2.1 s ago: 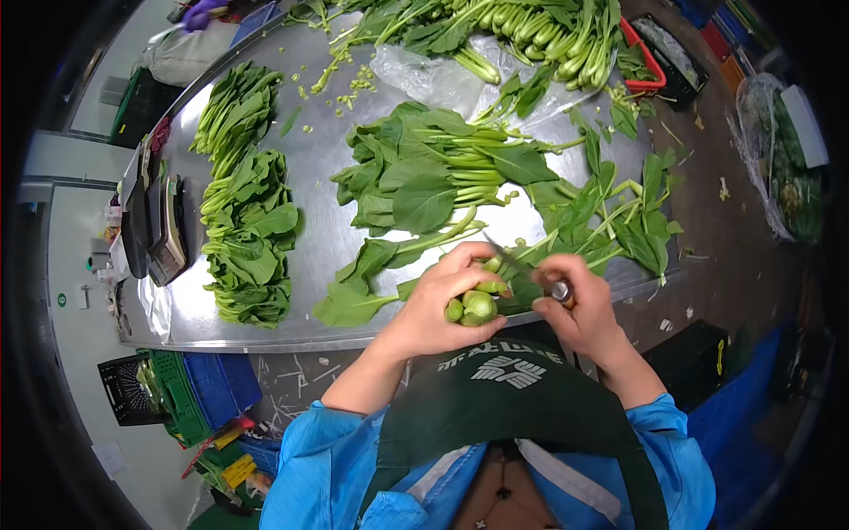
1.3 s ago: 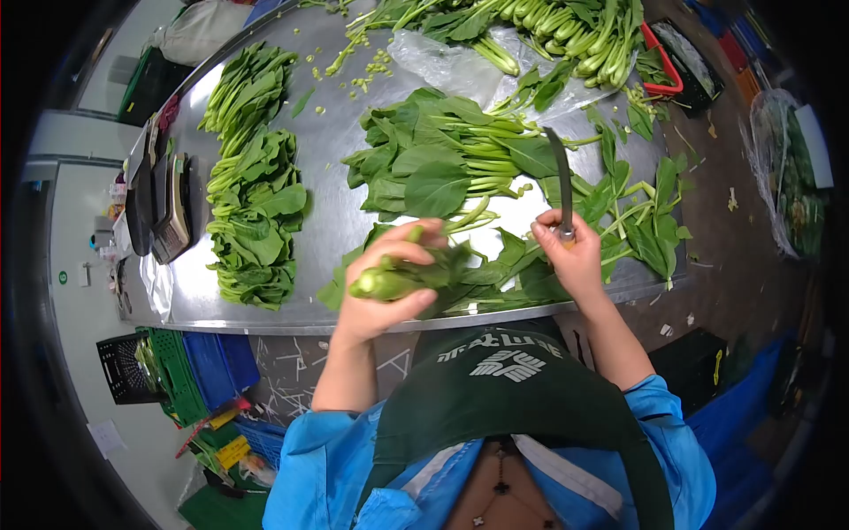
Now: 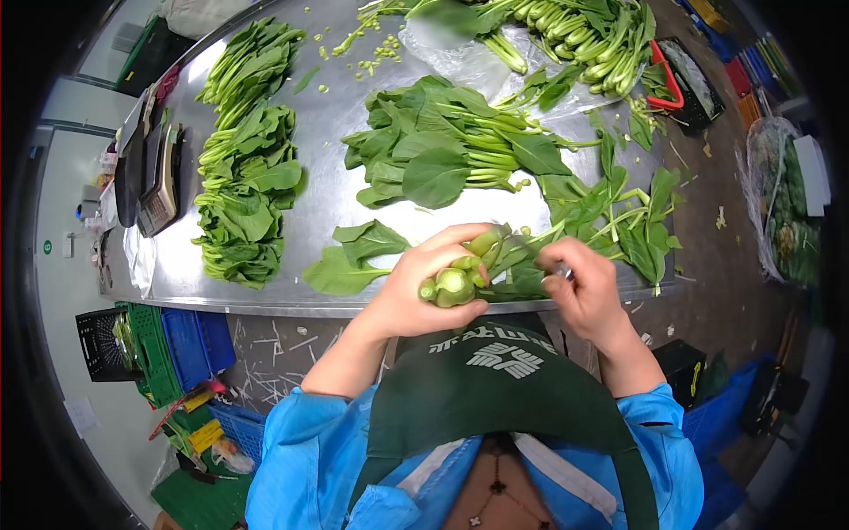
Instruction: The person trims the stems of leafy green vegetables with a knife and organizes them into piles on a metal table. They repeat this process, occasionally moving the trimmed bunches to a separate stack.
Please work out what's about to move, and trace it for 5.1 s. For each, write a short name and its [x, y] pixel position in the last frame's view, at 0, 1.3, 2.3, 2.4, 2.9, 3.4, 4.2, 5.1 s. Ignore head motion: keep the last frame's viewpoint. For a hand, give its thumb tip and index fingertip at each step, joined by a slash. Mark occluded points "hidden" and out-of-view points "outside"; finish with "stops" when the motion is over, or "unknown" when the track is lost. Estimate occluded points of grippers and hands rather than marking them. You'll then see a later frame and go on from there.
curved knife with wooden handle: [541, 257] [559, 201] [517, 188] [518, 191] [540, 222] [515, 282] [542, 224] [453, 241]
thick bunch of leafy greens: [462, 281] [425, 248] [329, 305] [328, 300] [454, 308] [449, 268] [360, 267] [238, 228]
left hand: [478, 307]/[478, 281] [444, 260]/[425, 240] [356, 296]/[324, 274] [350, 292]/[320, 277] [483, 327]/[487, 299] [485, 278]/[478, 250] [338, 241]/[335, 221] [205, 239]/[200, 237]
right hand: [533, 278]/[542, 258] [545, 219]/[551, 196] [508, 193]/[517, 182] [510, 198]/[517, 188] [521, 262]/[522, 238] [514, 306]/[528, 286] [524, 252]/[524, 255] [438, 280]/[444, 279]

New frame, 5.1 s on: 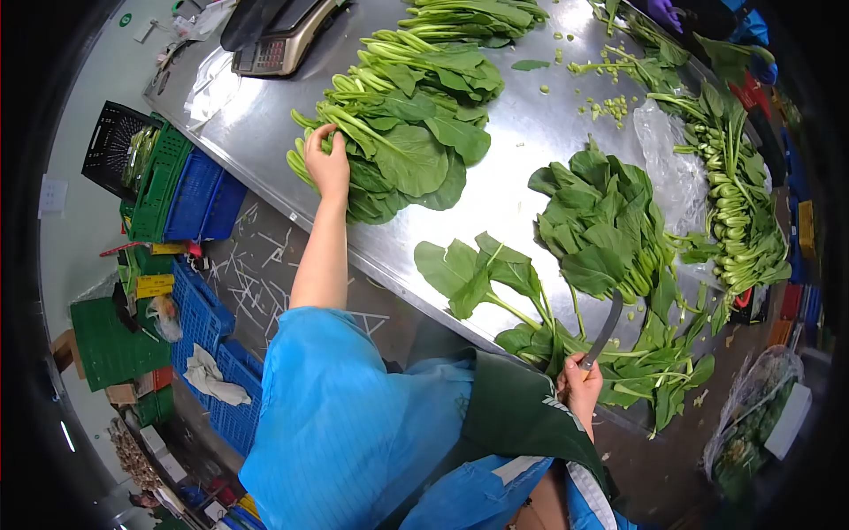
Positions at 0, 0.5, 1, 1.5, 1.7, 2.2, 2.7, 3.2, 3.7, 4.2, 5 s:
curved knife with wooden handle: [601, 339] [605, 330] [581, 311] [591, 301] [599, 304] [591, 306] [596, 306] [666, 336] [698, 325] [679, 370] [697, 389]
bunch of leafy greens: hidden hidden hidden hidden hidden hidden hidden [614, 270] [614, 260] [649, 328] [648, 365]
left hand: [338, 134]/[332, 127] [373, 122]/[371, 110] [387, 150]/[391, 133] [361, 127]/[359, 119] [366, 146]/[363, 140] [340, 149]/[343, 147] [388, 168]/[389, 165] [568, 313]/[574, 308] [647, 290]/[650, 283] [663, 362]/[671, 335] [659, 394]/[679, 384]
right hand: [569, 360]/[572, 360] [572, 349]/[574, 351] [549, 330]/[554, 331] [559, 318]/[567, 315] [568, 318]/[577, 315] [560, 323]/[567, 318] [566, 321]/[572, 318] [654, 329]/[652, 331] [680, 333]/[681, 331] [676, 387]/[680, 381] [661, 402]/[680, 379]

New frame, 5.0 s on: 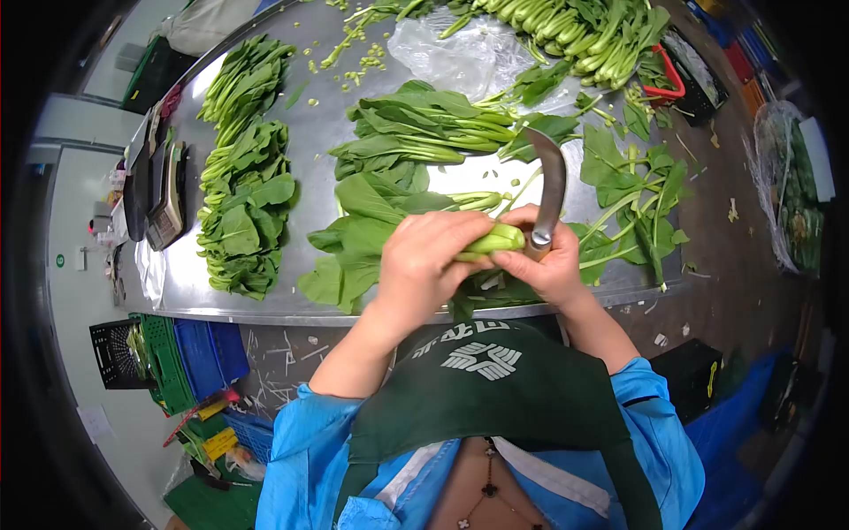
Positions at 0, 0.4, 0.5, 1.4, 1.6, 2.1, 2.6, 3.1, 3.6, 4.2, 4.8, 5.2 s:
curved knife with wooden handle: [549, 205] [518, 215] [596, 197] [504, 201] [514, 204] [592, 212] [499, 261] [570, 233] [485, 162] [516, 160] [494, 250] [547, 216]
bunch of leafy greens: [418, 238] [439, 243] [459, 241] [344, 244] [362, 231] [407, 214] [409, 260] [446, 273] [427, 240] [398, 257] [451, 269] [429, 279]
left hand: [484, 255]/[484, 225] [441, 241]/[422, 199] [494, 249]/[491, 228] [406, 233]/[393, 217] [431, 224]/[416, 210] [476, 223]/[465, 199] [483, 283]/[469, 240] [512, 297]/[497, 261] [457, 253]/[444, 213] [442, 251]/[434, 225] [472, 300]/[487, 248] [440, 335]/[445, 303]
right hand: [493, 261]/[500, 217] [507, 231]/[513, 229] [556, 219]/[561, 222] [495, 215]/[502, 198] [501, 218]/[513, 206] [576, 223]/[582, 220] [516, 282]/[537, 267] [512, 283]/[517, 239] [462, 223]/[461, 189] [499, 170]/[507, 156] [512, 275]/[528, 246] [532, 256]/[551, 235]

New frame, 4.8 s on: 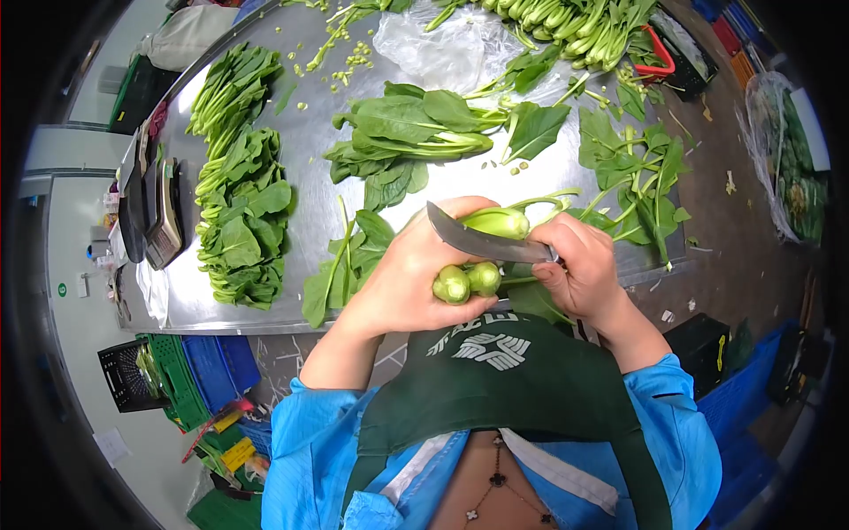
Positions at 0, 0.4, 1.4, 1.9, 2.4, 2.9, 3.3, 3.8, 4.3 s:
curved knife with wooden handle: [504, 246] [553, 206] [491, 195] [581, 119] [525, 231] [566, 207] [604, 181] [590, 208] [508, 123]
bunch of leafy greens: [458, 265] [437, 275] [462, 255] [270, 244] [244, 233] stops
bunch of long-stemmed greens: hidden hidden [399, 121] [399, 121] [399, 121] [418, 120] [467, 162] [449, 229] [358, 230]
left hand: [485, 298]/[498, 245] [456, 336]/[459, 303] [444, 305]/[447, 274] [173, 262]/[172, 234] [222, 186]/[210, 182] [494, 129]/[484, 117] [524, 166]/[516, 129] [486, 253]/[499, 216] [244, 221]/[277, 179]
right hand: [524, 271]/[538, 239] [541, 248]/[558, 226] [484, 255]/[496, 235] [557, 162]/[566, 141] [491, 262]/[504, 236] [532, 248]/[540, 242] [592, 205]/[588, 204] [573, 229]/[579, 223] [511, 154]/[518, 137]

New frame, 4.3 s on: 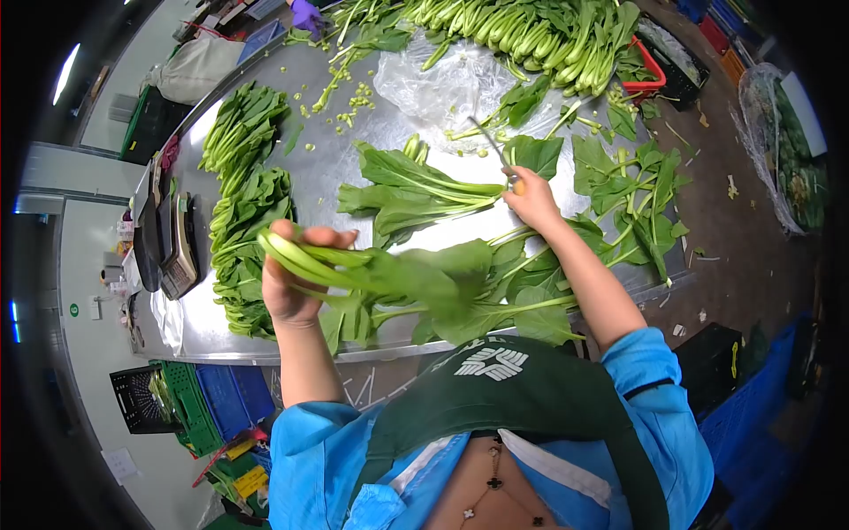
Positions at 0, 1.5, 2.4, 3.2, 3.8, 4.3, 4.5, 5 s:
curved knife with wooden handle: [501, 159] [559, 248] [513, 222] [526, 217] [542, 244] [536, 180] [497, 176] [440, 202]
bunch of long-stemmed greens: [365, 269] [413, 290] [439, 274] [460, 289] [427, 310] [378, 282] [356, 311] [388, 272]
left hand: [264, 265]/[290, 229] [465, 316]/[452, 287] [485, 278]/[476, 256] [492, 306]/[490, 282] [439, 324]/[447, 300] [396, 276]/[374, 249] [352, 287]/[340, 252] [417, 277]/[415, 260]
right hand: [506, 189]/[512, 172] [558, 257]/[571, 250] [508, 234]/[511, 219] [515, 260]/[519, 247] [533, 247]/[543, 246] [518, 208]/[523, 198] [483, 188]/[489, 160] [441, 248]/[442, 223]

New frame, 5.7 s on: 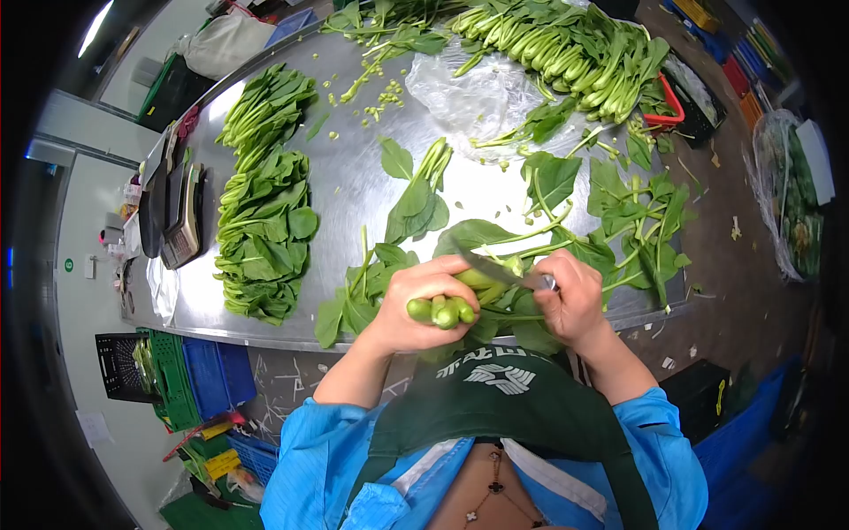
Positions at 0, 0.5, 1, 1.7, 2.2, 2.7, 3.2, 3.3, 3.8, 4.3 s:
curved knife with wooden handle: [511, 274] [522, 212] [497, 233] [515, 256] [517, 266] [541, 231] [498, 260] [509, 261] [579, 223] [576, 226]
bunch of long-stemmed greens: [454, 305] [451, 292] [337, 341] [245, 289] stops
small leafy green stalk: [421, 195] [421, 195] [421, 195] [421, 195] [423, 191] [449, 210] [472, 271] [475, 273] [435, 180] [454, 181]
left hand: [468, 319]/[467, 305] [449, 312]/[450, 288] [329, 319]/[344, 290] [232, 259]/[229, 256] [409, 172]/[409, 168] [471, 205]/[465, 175] [494, 285]/[489, 255] [491, 289]/[485, 259] [462, 173]/[449, 169] [478, 159]/[461, 159]
right hand: [527, 282]/[539, 269] [490, 274]/[492, 244] [488, 243]/[476, 224] [500, 283]/[504, 273] [490, 301]/[495, 285] [543, 260]/[540, 247] [505, 282]/[522, 269] [521, 272]/[536, 265] [556, 249]/[558, 252] [558, 248]/[563, 251]

